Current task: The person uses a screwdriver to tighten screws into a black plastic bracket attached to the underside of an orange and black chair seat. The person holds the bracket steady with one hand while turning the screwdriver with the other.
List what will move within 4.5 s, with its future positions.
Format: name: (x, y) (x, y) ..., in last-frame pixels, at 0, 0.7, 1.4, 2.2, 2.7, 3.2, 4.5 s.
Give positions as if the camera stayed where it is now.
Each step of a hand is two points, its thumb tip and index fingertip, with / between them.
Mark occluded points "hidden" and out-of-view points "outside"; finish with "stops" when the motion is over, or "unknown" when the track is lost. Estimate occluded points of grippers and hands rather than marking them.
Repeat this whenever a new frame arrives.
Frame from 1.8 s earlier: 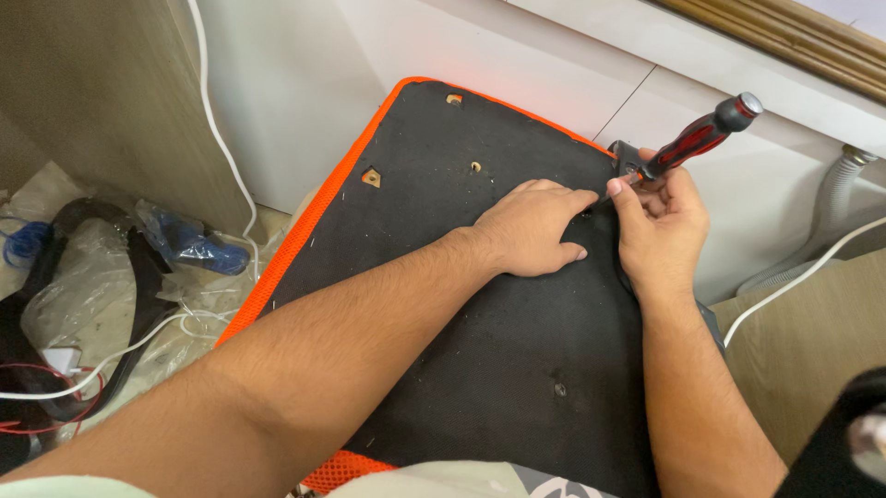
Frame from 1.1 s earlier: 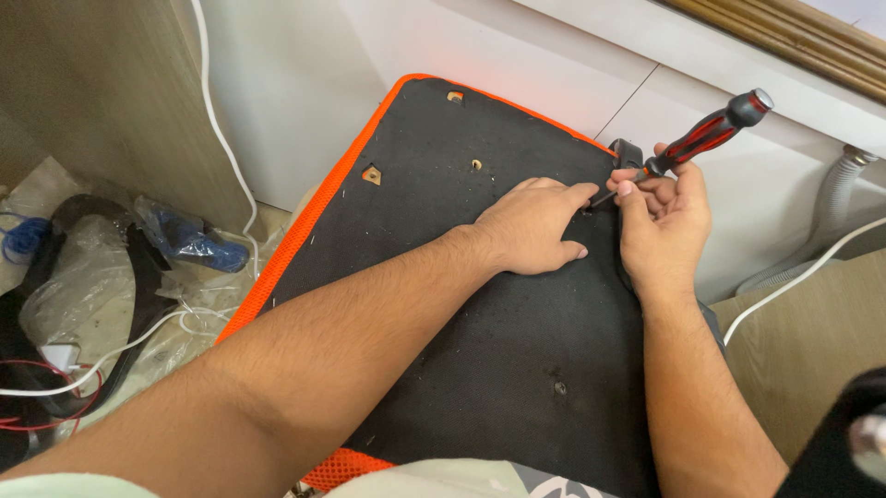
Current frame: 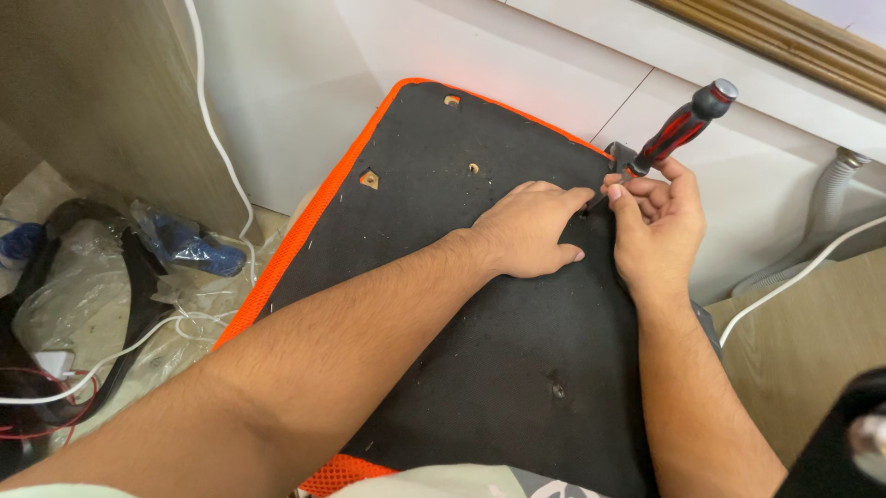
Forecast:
red and black screwdriver: (666, 141) (682, 153) (680, 153) (673, 149) (670, 151) (668, 147) (680, 159)
right hand: (615, 187)/(646, 158) (620, 188)/(645, 160) (615, 188)/(640, 157) (615, 184)/(628, 171) (606, 185)/(608, 186) (609, 185)/(615, 182) (614, 191)/(628, 183)

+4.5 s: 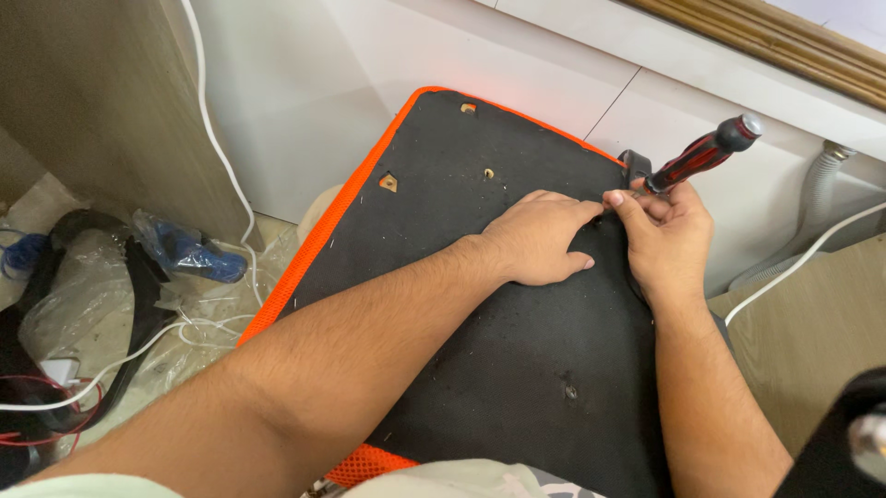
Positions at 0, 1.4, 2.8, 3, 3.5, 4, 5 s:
red and black screwdriver: (687, 163) (717, 178) (742, 195) (738, 193) (724, 191) (725, 192) (703, 174)
left hand: (589, 265)/(600, 209) (585, 238)/(583, 216) (582, 238)/(587, 221) (582, 240)/(589, 228) (571, 251)/(584, 239) (580, 244)/(582, 221) (582, 197)/(575, 185)
right hand: (621, 195)/(635, 187) (650, 186)/(669, 166) (671, 186)/(687, 173) (667, 186)/(684, 173) (659, 189)/(676, 173) (660, 192)/(680, 175) (640, 186)/(646, 182)

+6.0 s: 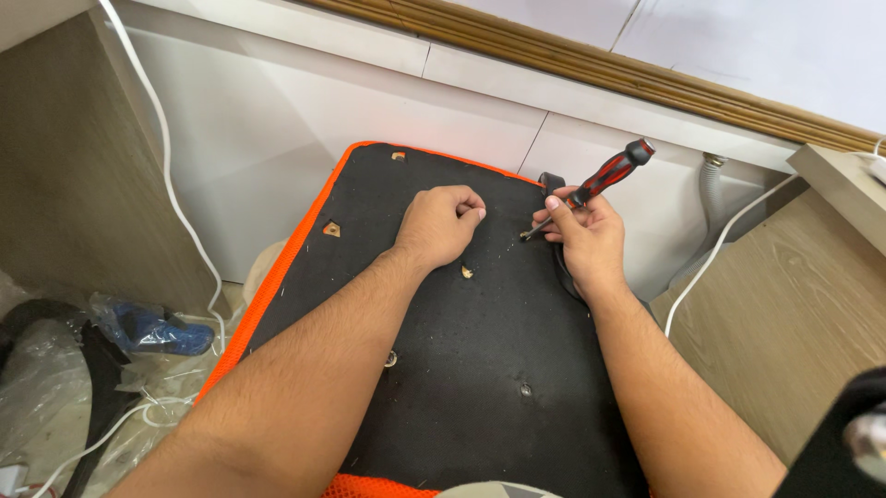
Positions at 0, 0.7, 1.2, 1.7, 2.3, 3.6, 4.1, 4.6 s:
red and black screwdriver: (598, 183) (594, 189) (582, 203) (584, 202) (635, 206) (590, 209) (595, 211) (636, 213)
left hand: (478, 213)/(480, 216) (469, 205)/(469, 208) (456, 195)/(453, 199) (459, 198)/(460, 202) (461, 196)/(461, 199) (463, 214)/(460, 212) (473, 214)/(469, 210) (537, 260)/(541, 252)
right hand: (553, 199)/(555, 193) (551, 199)/(548, 197) (535, 212)/(540, 204) (539, 208)/(544, 197) (593, 205)/(590, 211) (540, 216)/(556, 207) (547, 217)/(564, 207) (587, 210)/(610, 199)

